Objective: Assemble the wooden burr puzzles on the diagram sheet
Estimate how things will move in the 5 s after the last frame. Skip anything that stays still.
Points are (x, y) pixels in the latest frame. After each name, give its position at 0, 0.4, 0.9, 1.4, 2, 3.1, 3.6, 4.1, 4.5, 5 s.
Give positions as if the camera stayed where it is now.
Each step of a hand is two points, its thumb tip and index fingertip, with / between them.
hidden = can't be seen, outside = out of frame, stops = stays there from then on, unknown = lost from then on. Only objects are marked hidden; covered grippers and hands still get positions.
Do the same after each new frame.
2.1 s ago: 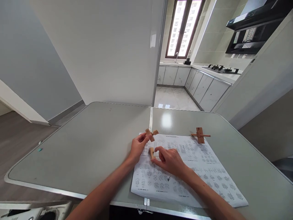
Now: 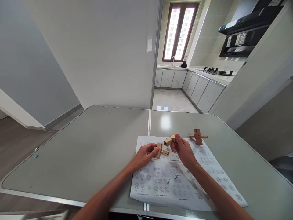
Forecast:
small wooden cross burr puzzle: (161, 151) (161, 150) (156, 145) (156, 145) (158, 148) (158, 148) (158, 148) (157, 150) (156, 150) (157, 148)
light notched wooden block: (169, 141) (173, 143) (166, 138) (166, 141) (162, 147) (159, 147) (157, 148) (156, 149) (156, 149) (156, 146)
left hand: (159, 149)/(162, 148) (159, 148)/(161, 146) (154, 143)/(156, 142) (154, 143)/(156, 142) (158, 148)/(160, 146) (159, 148)/(158, 147) (156, 144)/(157, 144) (164, 156)/(160, 144) (163, 157)/(159, 142) (164, 157)/(160, 140)
right hand: (177, 135)/(171, 142) (174, 134)/(169, 142) (168, 140)/(164, 142) (165, 141)/(165, 143) (163, 146)/(165, 148) (162, 151)/(162, 149) (161, 149)/(164, 151) (161, 147)/(165, 152) (162, 148)/(163, 152) (165, 145)/(161, 144)

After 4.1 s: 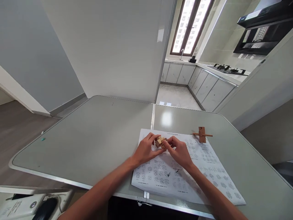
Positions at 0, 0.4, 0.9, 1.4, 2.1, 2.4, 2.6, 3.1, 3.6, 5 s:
small wooden cross burr puzzle: (159, 142) (159, 143) (160, 141) (163, 144) (163, 144) (171, 130) (182, 127) (190, 130) stops
light notched wooden block: (159, 141) (158, 141) (159, 139) (162, 142) (162, 144) (171, 130) (182, 127) (190, 129) stops
left hand: (166, 149)/(163, 137) (165, 150)/(162, 136) (166, 150)/(163, 134) (168, 154)/(166, 137) (165, 156)/(166, 137) (162, 149)/(158, 129) (161, 146)/(158, 130) (160, 145)/(160, 134) (159, 144)/(160, 136) (159, 142)/(160, 139)
right hand: (164, 140)/(167, 145) (165, 141)/(165, 145) (168, 138)/(164, 137) (168, 139)/(166, 146) (166, 140)/(164, 149) (174, 132)/(171, 137) (182, 129)/(182, 133) (186, 130)/(187, 132) (187, 129)/(185, 132) (181, 129)/(179, 136)

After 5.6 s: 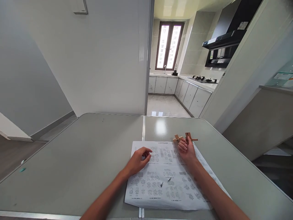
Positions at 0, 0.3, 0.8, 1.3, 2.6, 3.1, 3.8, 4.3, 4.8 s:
flat wooden slat with side notch: (189, 138) (190, 138) (167, 142) (153, 156) (152, 155) (151, 154) stops
flat wooden slat with side notch: (194, 140) (193, 137) (167, 142) (153, 155) (153, 155) (153, 153) (153, 154) (154, 153) (154, 152)
flat wooden slat with slot: (188, 140) (189, 139) (166, 142) (153, 156) (151, 155) (150, 153) (153, 154) stops
left hand: (151, 155)/(153, 154) (151, 155)/(152, 155) (153, 157)/(152, 150) (158, 173)/(154, 146) (158, 170)/(153, 149) (158, 166)/(150, 147) (154, 158)/(152, 146) (150, 152)/(151, 146) (148, 149)/(148, 145)
right hand: (187, 133)/(186, 142) (188, 132)/(186, 140) (164, 146)/(166, 154) (156, 158)/(159, 164) (155, 158)/(157, 164) (161, 148)/(158, 150) (159, 149)/(158, 153) (160, 149)/(159, 153) (156, 160)/(157, 144)

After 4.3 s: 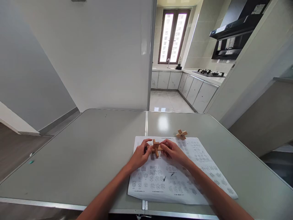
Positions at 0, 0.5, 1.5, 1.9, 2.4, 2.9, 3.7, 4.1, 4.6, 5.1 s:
flat wooden slat with side notch: (156, 149) (154, 147) (159, 149) (160, 147) (160, 147) (160, 146) (157, 149) (150, 138) (141, 137) (142, 139)
flat wooden slat with side notch: (156, 148) (156, 147) (157, 149) (157, 146) (156, 146) (157, 146) (162, 146) (166, 136) stops
flat wooden slat with slot: (155, 149) (154, 147) (158, 149) (159, 147) (159, 147) (158, 147) (161, 144) (166, 137) (165, 136) (164, 138)
left hand: (152, 146)/(153, 141) (150, 144)/(151, 140) (152, 145)/(153, 142) (155, 149)/(155, 145) (157, 152)/(154, 152) (158, 156)/(158, 155) (157, 155)/(158, 154) (151, 144)/(150, 144) (140, 140)/(141, 139) (138, 141)/(141, 141)
right hand: (162, 144)/(161, 148) (158, 154)/(159, 139) (156, 161)/(157, 140) (156, 159)/(158, 138) (157, 158)/(158, 137) (157, 158)/(158, 137) (166, 141)/(163, 141) (172, 136)/(170, 135) stops

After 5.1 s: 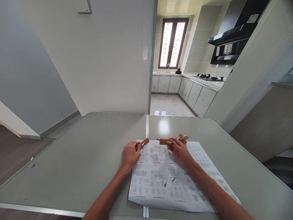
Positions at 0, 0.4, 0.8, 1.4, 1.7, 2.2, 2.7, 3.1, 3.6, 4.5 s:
flat wooden slat with side notch: (165, 141) (164, 141) (162, 144) (159, 157) (159, 158) (157, 157) (158, 156) (159, 156) (159, 155) (158, 154)
flat wooden slat with slot: (165, 142) (165, 143) (163, 146) (156, 156) (156, 157) (159, 161) (161, 161) (163, 161) (164, 159) (164, 158)
left hand: (140, 145)/(142, 145) (139, 145)/(141, 145) (139, 144)/(140, 141) (150, 154)/(158, 150) (150, 155)/(158, 151) (154, 155)/(158, 152) (154, 154)/(158, 152) (155, 155)/(158, 153) (155, 155)/(158, 154) (152, 152)/(154, 152)
right hand: (172, 140)/(170, 140) (172, 140)/(169, 141) (170, 142)/(167, 143) (163, 151)/(160, 152) (161, 160)/(157, 154) (162, 160)/(161, 158) (163, 159)/(164, 157) (165, 157)/(166, 157) (167, 156)/(166, 156) (168, 153)/(167, 154)

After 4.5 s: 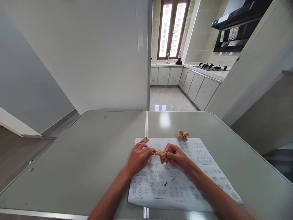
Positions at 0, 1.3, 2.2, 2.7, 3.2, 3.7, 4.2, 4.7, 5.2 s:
flat wooden slat with side notch: (157, 153) (149, 147) (147, 146) (146, 145) (143, 144) (141, 144) stops
flat wooden slat with slot: (164, 158) (159, 154) (146, 156) (145, 151) (146, 149) stops
left hand: (151, 152)/(154, 152) (146, 147)/(144, 148) (138, 144)/(140, 142) (138, 145)/(141, 143) (140, 145)/(139, 141) (143, 146)/(138, 140) stops
right hand: (168, 153)/(168, 154) (161, 150)/(161, 150) (150, 156)/(145, 153) (150, 151)/(146, 151) (149, 148)/(149, 148) (154, 151)/(150, 150) (186, 136)/(184, 133) (182, 139)/(184, 132) (182, 138)/(184, 132)

